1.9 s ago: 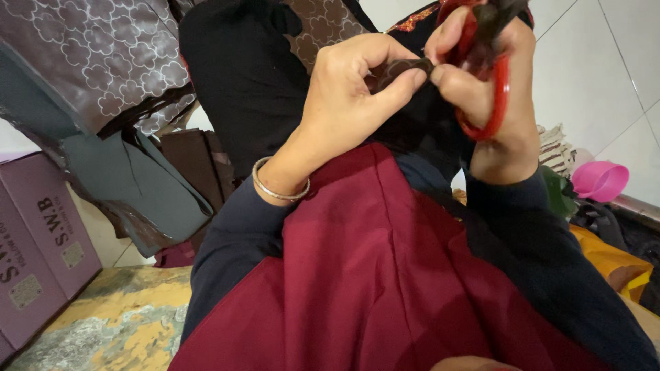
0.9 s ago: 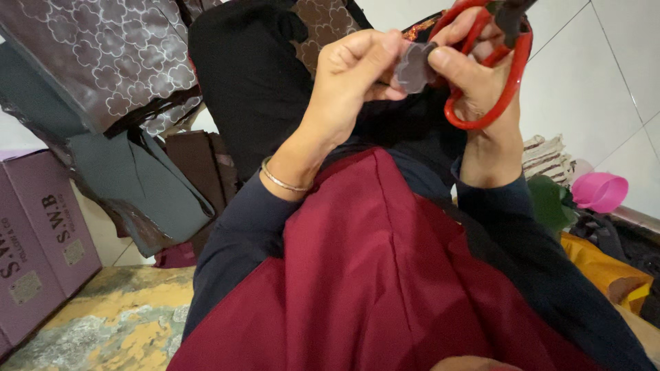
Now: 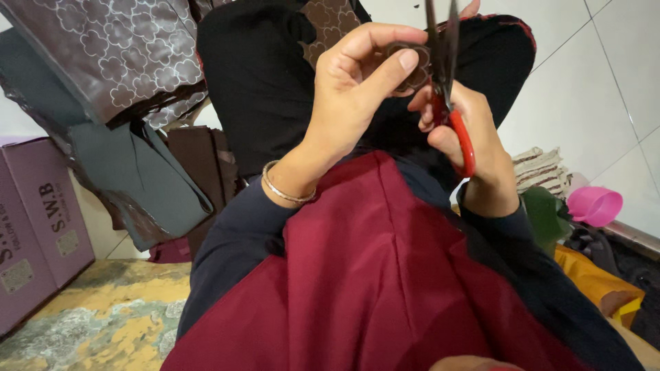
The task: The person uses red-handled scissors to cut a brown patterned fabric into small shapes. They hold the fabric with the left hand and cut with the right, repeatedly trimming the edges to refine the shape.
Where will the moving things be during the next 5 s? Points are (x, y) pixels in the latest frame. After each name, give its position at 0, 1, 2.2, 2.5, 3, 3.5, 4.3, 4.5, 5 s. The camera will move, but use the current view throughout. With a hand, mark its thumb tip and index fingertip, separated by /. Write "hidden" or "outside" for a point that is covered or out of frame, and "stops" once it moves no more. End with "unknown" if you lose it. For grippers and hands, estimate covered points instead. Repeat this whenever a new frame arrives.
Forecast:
red-handled scissors: (443, 88) (436, 106) (438, 109) (442, 104) (473, 70) (495, 16) (459, 21) (448, 18) (424, 51)
small brown flower-shaped fabric cutout: (407, 68) (405, 70) (406, 71) (406, 68) (408, 49) (422, 35) (403, 31) (398, 32) (383, 36)
left hand: (407, 57)/(416, 45) (422, 77)/(405, 25) (420, 78)/(404, 41) (417, 75)/(398, 47) (387, 34)/(417, 17) (388, 42)/(406, 34) (377, 23)/(383, 11) (380, 32)/(386, 11) (378, 34)/(382, 14)
right hand: (440, 141)/(419, 106) (436, 157)/(414, 135) (454, 157)/(425, 140) (461, 159)/(427, 135) (440, 94)/(436, 77) (449, 33)/(448, 43) (419, 51)/(421, 67) (412, 51)/(412, 57) (435, 96)/(402, 67)

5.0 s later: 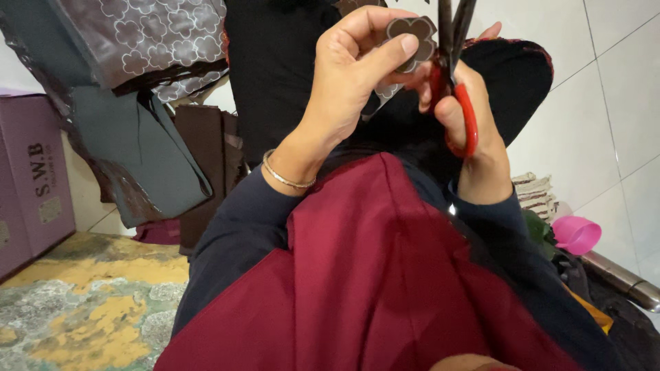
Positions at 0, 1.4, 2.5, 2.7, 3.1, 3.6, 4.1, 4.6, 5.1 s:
red-handled scissors: (448, 64) (440, 77) (446, 70) (453, 70) (446, 60) (433, 53) (438, 58) (439, 58) (447, 62)
small brown flower-shaped fabric cutout: (411, 43) (411, 47) (406, 49) (405, 46) (395, 40) (404, 17) (408, 19) (409, 21) (410, 28)
left hand: (408, 40)/(414, 22) (407, 43)/(413, 22) (406, 46)/(407, 27) (405, 42)/(406, 24) (397, 39)/(398, 28) (396, 14)/(402, 6) (401, 15)/(405, 6) (397, 19)/(406, 8) (401, 24)/(410, 10)
right hand: (455, 107)/(420, 77) (455, 122)/(420, 106) (474, 116)/(439, 107) (492, 117)/(443, 105) (463, 112)/(458, 105) (451, 98)/(408, 85) (456, 99)/(420, 89) (463, 96)/(424, 95) (478, 99)/(437, 96)

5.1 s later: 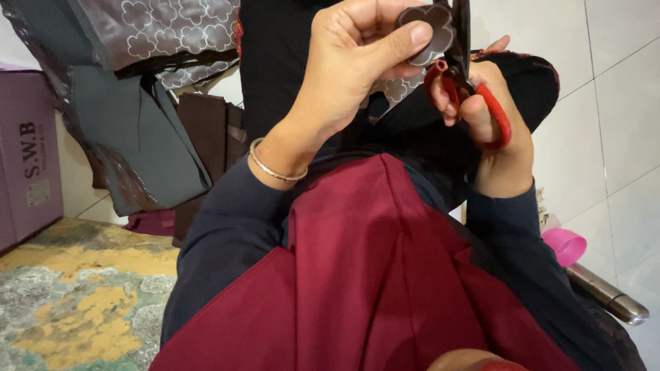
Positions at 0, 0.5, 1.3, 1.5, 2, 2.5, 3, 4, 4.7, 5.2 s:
red-handled scissors: (459, 70) (467, 68) (475, 66) (470, 62) (463, 71) (465, 72) (460, 79) (590, 14) (591, 27) (578, 22)
small brown flower-shaped fabric cutout: (426, 34) (423, 38) (420, 39) (419, 35) (416, 40) (411, 38) (411, 39) hidden hidden hidden
left hand: (418, 29)/(428, 17) (418, 33)/(426, 23) (417, 36)/(422, 20) (417, 30)/(420, 17) (415, 39)/(418, 24) (410, 38)/(416, 20) (412, 40)/(414, 34) unknown
right hand: (489, 109)/(444, 103) (494, 109)/(465, 104) (513, 112)/(457, 85) (502, 114)/(460, 95) (493, 105)/(463, 116) (504, 113)/(450, 113) (486, 116)/(456, 118) outside/(560, 41) outside/(598, 12) outside/(574, 20)

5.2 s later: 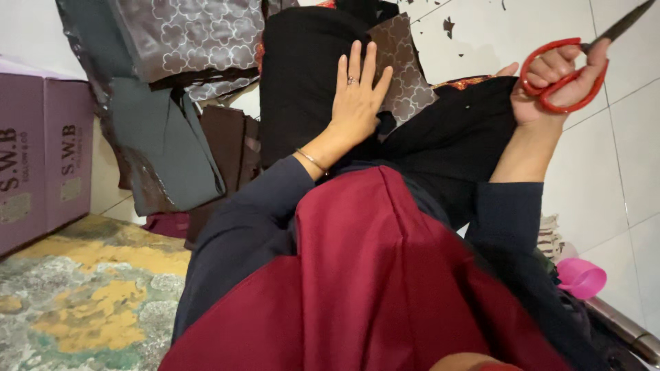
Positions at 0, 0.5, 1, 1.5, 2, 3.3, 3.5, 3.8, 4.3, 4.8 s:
red-handled scissors: (586, 49) (475, 73) (557, 71) (555, 77) (487, 128) (544, 95) (545, 100) (545, 97) (466, 110) (461, 108)
brown fabric sheet with flower outlines: (400, 68) (394, 38) (477, 52) (435, 53) (405, 33) (396, 55) (395, 59) (377, 57) (337, 42) (348, 55)
left hand: (386, 101)/(401, 47) (387, 61)/(403, 31) (402, 101)/(389, 35) (412, 82)/(422, 77) (405, 50)/(419, 52) (395, 122)/(416, 91) (408, 102)/(414, 108) (420, 114)/(428, 92) (400, 79)/(416, 62) (411, 98)/(418, 86)
right hand: (643, 8)/(582, 48) (495, 63)/(430, 79) (484, 84)/(493, 58) (476, 106)/(487, 75) (470, 164)/(451, 137) (468, 100)/(487, 92) (468, 106)/(490, 96) (458, 106)/(481, 100) (448, 153)/(440, 119) (456, 159)/(435, 112)

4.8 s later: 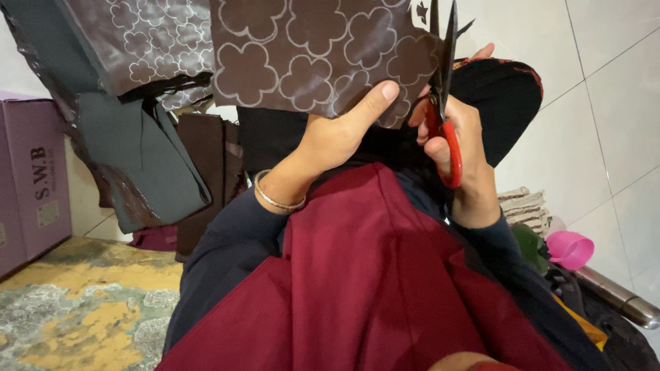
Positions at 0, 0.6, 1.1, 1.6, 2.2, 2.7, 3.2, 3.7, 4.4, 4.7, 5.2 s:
red-handled scissors: (439, 97) (446, 101) (492, 60) (533, 61) (542, 90) (549, 106) (494, 92) (423, 136) (419, 128) (420, 128) (424, 129)
brown fabric sheet with flower outlines: (320, 52) (318, 50) (398, 57) (443, 48) (460, 44) (496, 52) (412, 15) (398, 16) (416, 22) (418, 24) (429, 27)
left hand: (387, 91)/(394, 79) (382, 87)/(395, 71) (364, 101)/(385, 75) (370, 79)/(372, 2) (428, 141)/(375, 91) (409, 100)/(424, 54) (391, 60)/(378, 10) (388, 55)/(369, 11) (399, 65)/(375, 24) (398, 70)/(376, 22) (407, 75)/(382, 22)
right hand: (437, 150)/(414, 103) (450, 144)/(420, 125) (443, 87)/(437, 97) (476, 64)/(466, 61) (481, 80)/(486, 58) (475, 99)/(483, 74) (464, 127)/(448, 106) (403, 173)/(407, 152) (404, 167)/(405, 151) stops

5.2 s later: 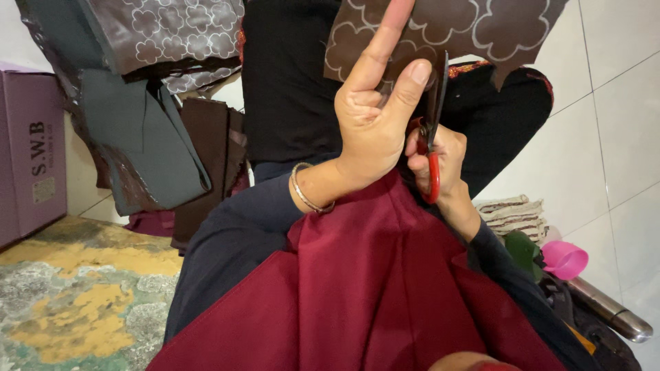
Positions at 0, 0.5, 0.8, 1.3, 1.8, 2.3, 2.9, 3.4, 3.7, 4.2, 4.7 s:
red-handled scissors: (431, 129) (434, 125) (430, 123) (439, 121) (446, 123) (447, 125) (448, 126) (451, 126) (453, 128) stops
brown fabric sheet with flower outlines: (445, 25) (444, 26) (441, 26) (448, 31) (458, 35) (469, 38) (460, 35) (465, 37) (471, 37) (467, 44) (467, 41)
left hand: (420, 72)/(398, 16) (414, 72)/(397, 11) (417, 69)/(399, 13) (427, 70)/(411, 11) (435, 77)/(424, 4) (436, 75)/(428, 20) (433, 75)/(425, 18) (433, 77)/(428, 19) (436, 77)/(435, 18) (431, 78)/(437, 18) (435, 77)/(441, 11)
right hand: (414, 163)/(412, 150) (417, 161)/(421, 149) (413, 159)/(417, 145) (422, 155)/(428, 143) (427, 158)/(436, 140) (428, 161)/(436, 141) (434, 160)/(439, 144) (436, 163)/(445, 147) (436, 165)/(441, 149) (442, 168)/(450, 151) (448, 170)/(446, 156)

